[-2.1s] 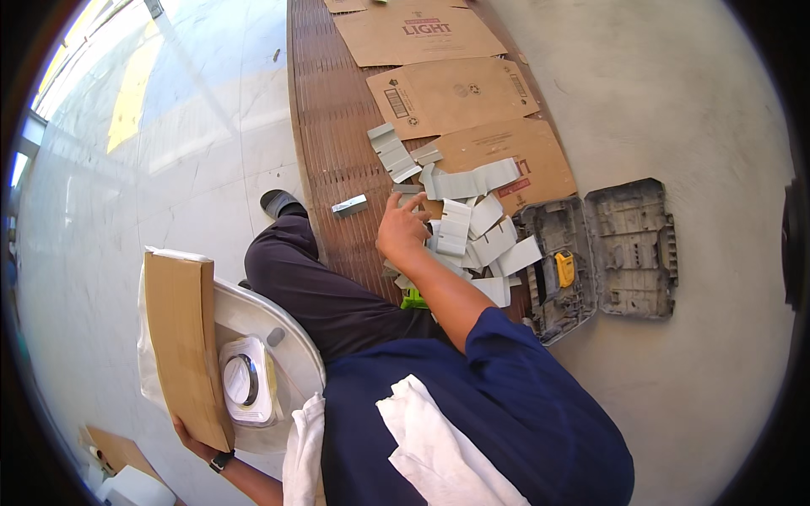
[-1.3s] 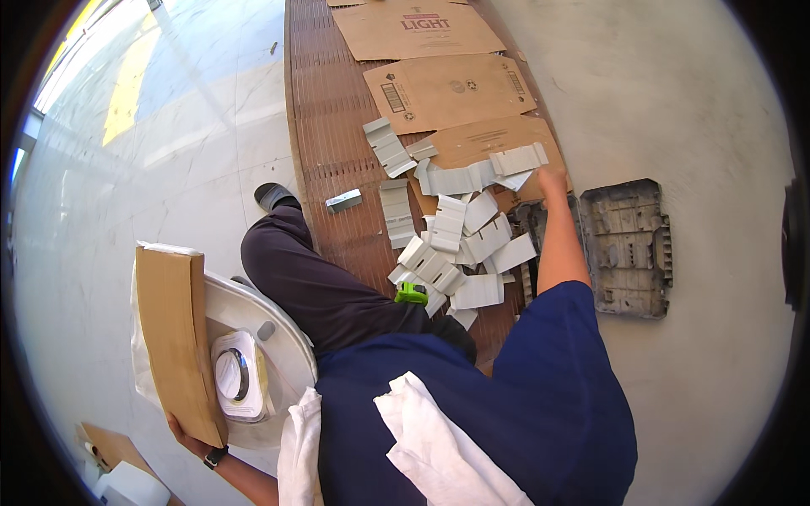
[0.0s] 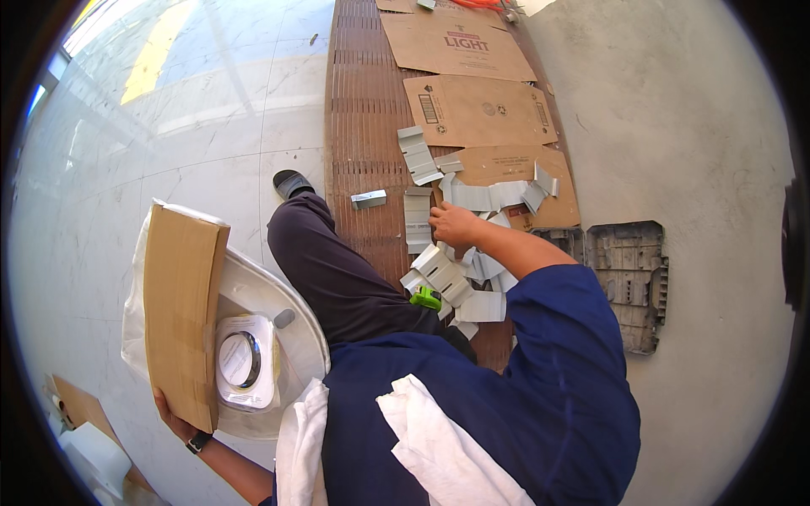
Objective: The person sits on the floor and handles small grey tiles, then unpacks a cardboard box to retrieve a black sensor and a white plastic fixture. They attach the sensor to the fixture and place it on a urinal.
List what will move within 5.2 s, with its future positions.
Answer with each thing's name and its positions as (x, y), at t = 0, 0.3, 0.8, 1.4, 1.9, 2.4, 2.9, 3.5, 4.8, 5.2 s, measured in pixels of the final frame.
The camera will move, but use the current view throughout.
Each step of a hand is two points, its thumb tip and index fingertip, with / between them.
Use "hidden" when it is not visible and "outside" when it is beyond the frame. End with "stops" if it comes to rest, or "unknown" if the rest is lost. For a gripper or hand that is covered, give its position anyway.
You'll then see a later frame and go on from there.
square white pack with round chrome button: (244, 359) (244, 359) (241, 357) (241, 357) (233, 356) (227, 361) (232, 357) (227, 359) (240, 356) (242, 355)
slotted white metal offcut: hidden (461, 255) (467, 259) (472, 252) (538, 190) hidden hidden hidden hidden hidden
slotted grey metal offcut: (442, 273) (442, 273) (442, 273) (442, 273) (442, 273) (442, 273) (435, 281) (541, 178) hidden hidden
right hand: (463, 258)/(445, 238) (468, 254)/(452, 241) (480, 249)/(468, 247) (493, 248)/(488, 248) (552, 204)/(557, 199) (520, 220)/(526, 213) (441, 276)/(446, 270) (456, 273)/(460, 271) (418, 188)/(414, 184) (427, 188)/(426, 182)

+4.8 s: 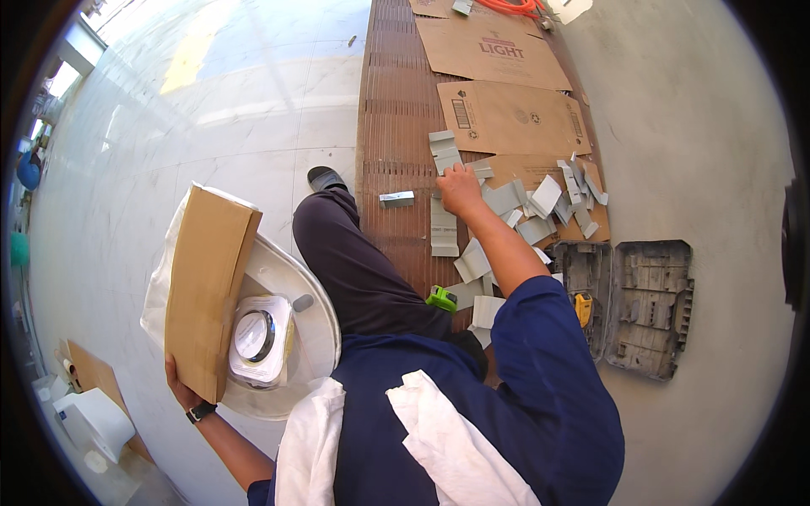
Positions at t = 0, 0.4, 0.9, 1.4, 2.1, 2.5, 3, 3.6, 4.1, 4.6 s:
ribbed grey metal offcut: (445, 153) (451, 158) (557, 172) hidden hidden hidden hidden hidden hidden hidden
long bent metal strip: (502, 199) (502, 199) (502, 199) (502, 199) (502, 199) (481, 200) (522, 181) (558, 178) stops
notched white metal offcut: (521, 266) (521, 266) (521, 266) (521, 266) (521, 266) (521, 266) (521, 266) (521, 266) (533, 268) (566, 170)
right hand: (447, 192)/(444, 188) (456, 193)/(456, 187) (573, 177)/(585, 172) (404, 202)/(402, 192) (535, 177)/(537, 168) (487, 186)/(478, 177) (553, 179)/(560, 168) (545, 229)/(551, 237) (544, 263)/(545, 267) (496, 245)/(507, 252)

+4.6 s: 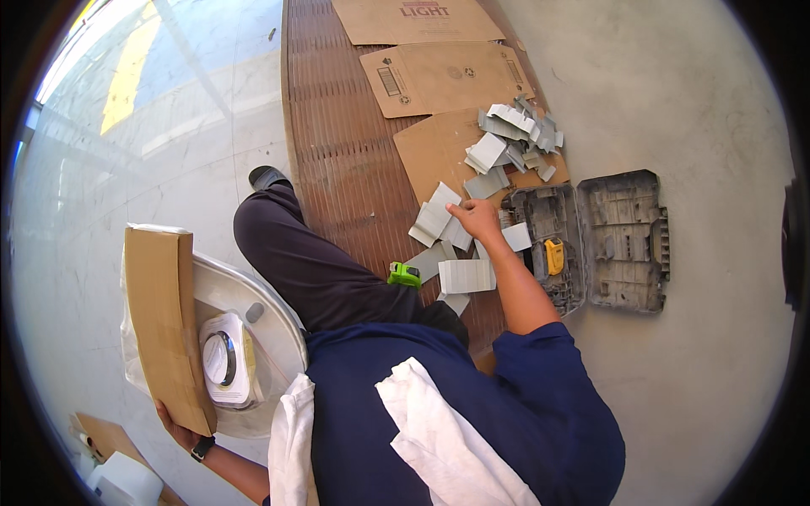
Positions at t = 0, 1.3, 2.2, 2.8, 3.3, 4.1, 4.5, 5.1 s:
square white pack with round chrome button: (224, 358) (217, 359) (213, 354) (207, 358) (205, 358) (220, 362) (223, 360) (225, 357)
wide ribbed white metal offcut: (466, 276) (466, 277) (508, 182) (502, 153) hidden hidden hidden hidden
flat white metal offcut: (513, 238) (513, 238) (513, 238) (513, 238) (513, 238) (504, 257) (518, 176) hidden
stepped pale metal offcut: (435, 214) (524, 164) hidden hidden hidden hidden hidden hidden
flat dark grey metal offcut: (428, 261) (428, 261) (491, 132) hidden hidden hidden hidden hidden
pale metal offcut: (453, 302) (453, 302) (453, 302) (453, 297) (513, 164) (503, 152) hidden hidden
right hand: (450, 206)/(464, 211) (467, 254)/(470, 237) (515, 168)/(516, 166) (455, 306)/(456, 307) (529, 165)/(526, 168) (508, 257)/(500, 244) (524, 174)/(532, 165) (491, 242)/(488, 232)

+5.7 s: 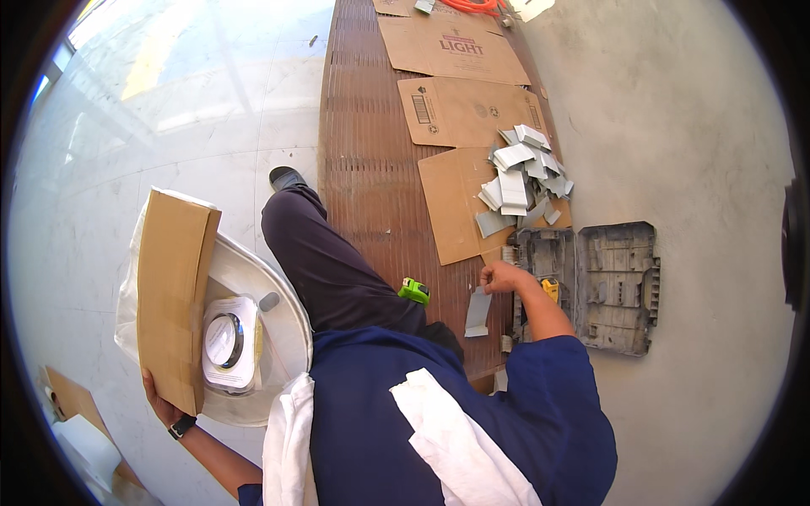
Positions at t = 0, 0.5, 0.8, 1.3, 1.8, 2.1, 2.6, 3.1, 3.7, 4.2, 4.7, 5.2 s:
long brown cardboard box: (172, 301) (192, 286) (191, 283) (191, 287) (191, 287) (188, 292) (193, 288) (227, 279) (218, 284) (245, 305) (265, 298) (280, 302)
white toilet seat in plastic wrap: (219, 312) (216, 310) (213, 310) (206, 321) (215, 309) (213, 313) (222, 308) (268, 254) (367, 202) (424, 147) (413, 158) (400, 149)
square white pack with round chrome button: (228, 340) (255, 323) (254, 317) (255, 322) (256, 323) (254, 330) (261, 330) (309, 295) (386, 223) (436, 163) (434, 177) (431, 161)
small bag of chrome fittings: hidden (257, 366) (255, 357) (258, 363) (255, 365) (253, 371) (251, 373) (287, 345) (355, 262) (406, 181) (408, 197) (412, 189)
narrow grey metal strip: (478, 311) (549, 149) hidden hidden hidden hidden hidden hidden hidden hidden hidden hidden
left hand: (143, 370)/(154, 351) (153, 360)/(162, 335) (152, 354)/(164, 329) (155, 359)/(165, 334) (155, 362)/(130, 342) (174, 354)/(141, 319) (188, 339)/(158, 304) (212, 326)/(199, 285) (201, 333)/(197, 287) (227, 352)/(211, 308) (237, 342)/(224, 292) (257, 317)/(227, 284)
right hand: (488, 291)/(486, 284) (537, 185)/(540, 185) (398, 144)/(414, 148) (252, 235)/(252, 211) (238, 255)/(235, 241) (241, 264)/(237, 248) (256, 264)/(263, 261) (324, 214)/(327, 220) (439, 183)/(431, 195) (476, 154)/(472, 165) (465, 160)/(478, 165) (440, 173)/(443, 156)

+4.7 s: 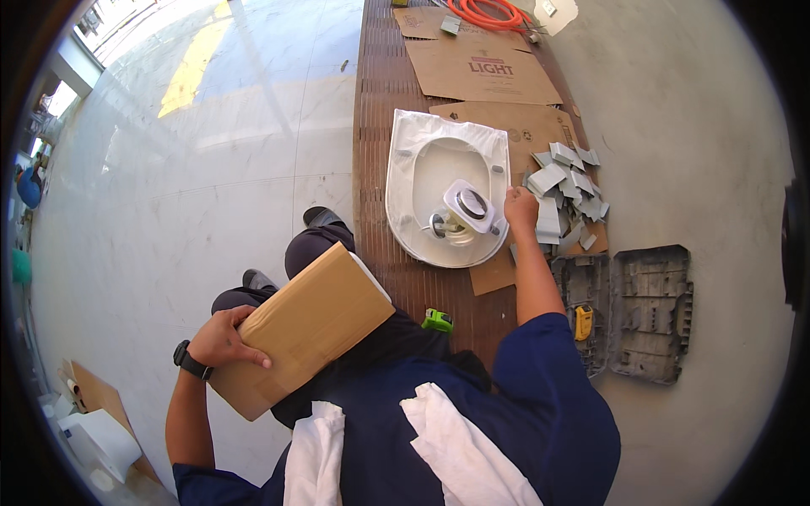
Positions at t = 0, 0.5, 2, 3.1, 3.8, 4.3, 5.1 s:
long brown cardboard box: (301, 329) (315, 333) (296, 328) (158, 397) hidden hidden hidden
left hand: (272, 369)/(262, 321) (292, 346)/(265, 313) (245, 376)/(235, 364) (162, 452)/(190, 448) unknown
right hand: (499, 188)/(513, 192) (474, 204)/(477, 186) (374, 242)/(381, 225) (122, 301)/(145, 300) unknown

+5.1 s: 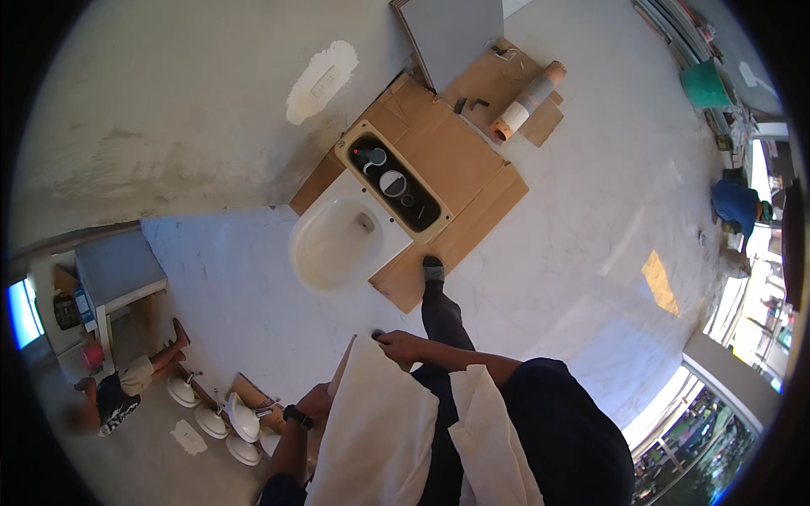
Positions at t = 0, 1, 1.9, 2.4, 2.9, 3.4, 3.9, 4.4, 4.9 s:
long brown cardboard box: (342, 374) (380, 414) (397, 423) (387, 449) (399, 476) (389, 498) outside outside (346, 495)
bunch of dark rods: hidden hidden hidden (388, 284) hidden hidden hidden hidden (300, 498)
left hand: (348, 399)/(345, 389) (387, 425)/(384, 423) (397, 431)/(398, 421) (384, 458)/(387, 444) (395, 483)/(405, 470) outside/(393, 493) outside/(374, 505) outside/(352, 504) (337, 499)/(342, 491)
right hand: (370, 347)/(376, 347) (429, 225)/(430, 222) (431, 213)/(434, 214) (395, 301)/(389, 280) (347, 413)/(354, 403) (286, 448)/(291, 439) (276, 482)/(279, 474) (286, 501)/(287, 494) (302, 503)/(299, 497)

